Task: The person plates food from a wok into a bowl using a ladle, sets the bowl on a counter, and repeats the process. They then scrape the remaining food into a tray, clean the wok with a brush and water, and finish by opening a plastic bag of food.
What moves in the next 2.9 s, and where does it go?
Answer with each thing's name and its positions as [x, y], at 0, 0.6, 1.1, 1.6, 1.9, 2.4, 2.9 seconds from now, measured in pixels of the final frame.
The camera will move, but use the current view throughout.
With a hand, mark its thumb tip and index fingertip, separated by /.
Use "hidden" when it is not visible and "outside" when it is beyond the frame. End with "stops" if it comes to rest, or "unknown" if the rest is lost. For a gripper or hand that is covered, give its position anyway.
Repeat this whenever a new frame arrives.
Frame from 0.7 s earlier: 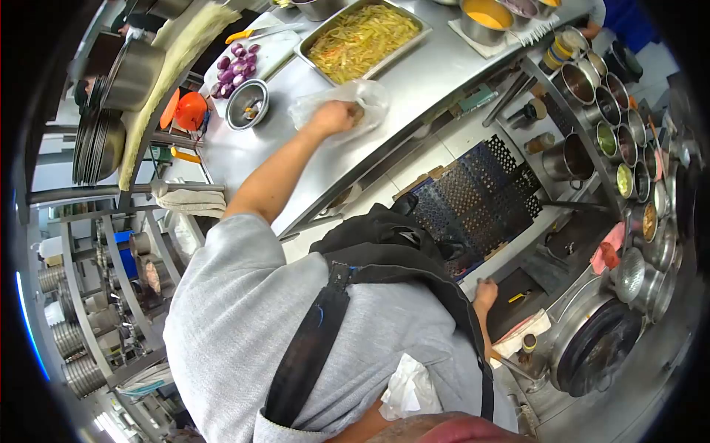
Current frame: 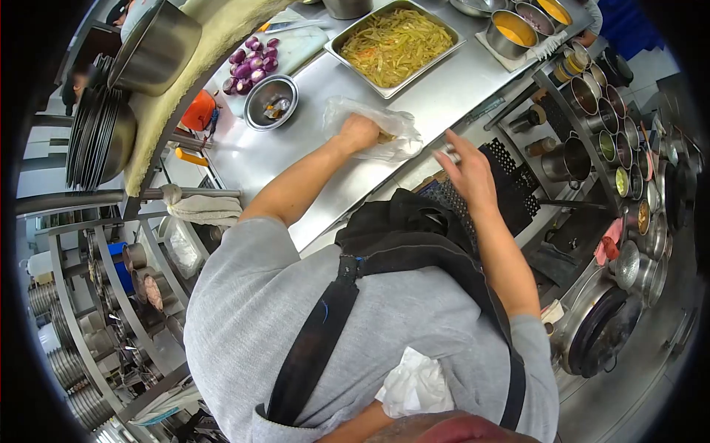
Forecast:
large translucent plastic bag: [377, 131] [383, 129] [403, 129] [409, 136] [418, 143] [532, 209] [612, 344]
small clear packet of food: hidden [388, 130] [399, 130] [400, 135] [409, 147] [510, 176] [596, 230]
left hand: [376, 130]/[374, 127] [370, 130]/[377, 125] [388, 136]/[393, 132] [395, 145]/[400, 137] [401, 143]/[403, 137] [512, 160]/[511, 154] [604, 222]/[608, 218]
right hand: [439, 153]/[449, 132] [425, 119]/[427, 115] [448, 118]/[444, 116] [462, 129]/[454, 130] [463, 133]/[458, 134] [571, 206]/[569, 205] [613, 378]/[615, 373]

